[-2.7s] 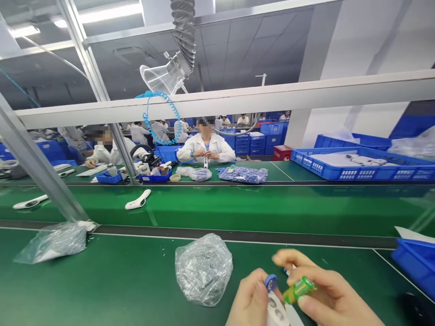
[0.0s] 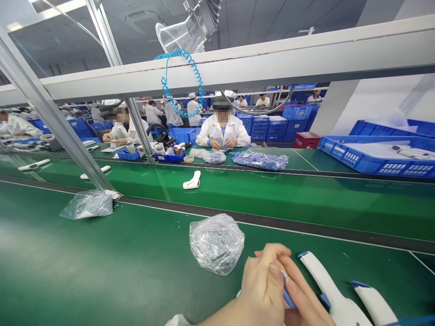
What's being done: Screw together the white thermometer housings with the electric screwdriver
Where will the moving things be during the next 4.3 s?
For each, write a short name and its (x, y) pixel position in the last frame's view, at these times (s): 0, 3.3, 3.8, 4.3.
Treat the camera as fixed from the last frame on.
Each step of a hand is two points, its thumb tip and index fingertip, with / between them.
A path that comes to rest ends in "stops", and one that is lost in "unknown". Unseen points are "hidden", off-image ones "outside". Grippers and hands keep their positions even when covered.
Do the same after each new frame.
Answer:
white thermometer housing: (282, 292) (277, 289) (280, 280) (275, 269)
left hand: (268, 253)/(282, 250) (269, 244)/(272, 238) (259, 253)/(269, 240) (262, 249)/(268, 236)

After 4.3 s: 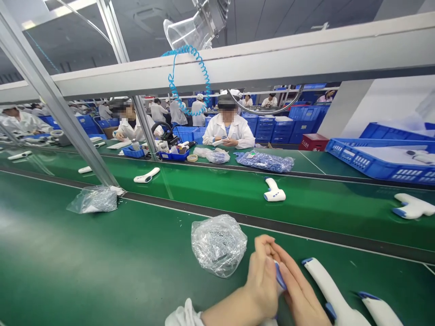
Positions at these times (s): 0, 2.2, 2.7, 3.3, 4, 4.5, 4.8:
white thermometer housing: (279, 276) (256, 241) stops
white thermometer housing: hidden (284, 273) (291, 281) (298, 290) (299, 298) stops
pair of green batteries: hidden hidden hidden (432, 278) (310, 276) (311, 276) (307, 274)
left hand: (266, 255)/(272, 241) (287, 252)/(290, 260) unknown
right hand: (282, 265)/(269, 246) outside outside outside/(434, 272) (322, 279)/(310, 260) (317, 281)/(297, 258) (317, 278)/(299, 263)

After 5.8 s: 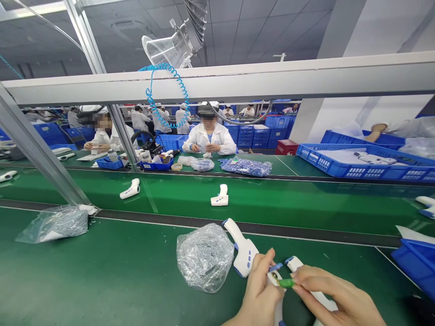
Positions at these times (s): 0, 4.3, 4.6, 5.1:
white thermometer housing: (277, 297) (262, 240) stops
white thermometer housing: (315, 292) hidden (303, 299) (302, 305)
pair of green batteries: hidden (413, 286) (374, 286) (315, 286)
right hand: (300, 283)/(300, 286) (401, 290)/(384, 282) unknown

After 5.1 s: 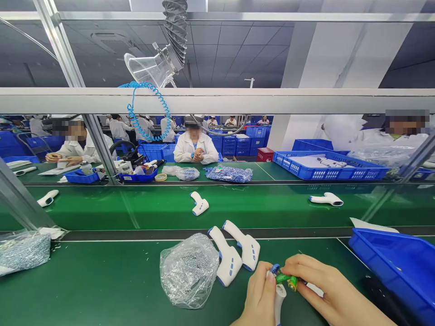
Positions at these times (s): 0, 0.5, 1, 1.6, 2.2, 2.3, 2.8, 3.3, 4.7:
white thermometer housing: (279, 301) (280, 299) (281, 297) (279, 299) (280, 301) (280, 301) (274, 303) (275, 303) (293, 313)
pair of green batteries: (287, 280) (285, 279) (292, 277) (284, 275) (284, 276) (285, 276) (286, 290) (281, 289) hidden
left hand: (268, 268)/(277, 276) (270, 270)/(278, 277) (269, 269)/(279, 278) (267, 268)/(276, 275) (268, 271)/(278, 275) (271, 273)/(278, 276) (263, 270)/(275, 279) (259, 270)/(277, 281) (274, 273)/(285, 290)
right hand: (298, 277)/(278, 274) (284, 282)/(276, 286) (285, 285)/(282, 281) (282, 283)/(281, 294) (282, 282)/(286, 293) (282, 281)/(284, 288) (289, 289)/(288, 295) (288, 293)/(277, 273) (274, 252)/(253, 256)

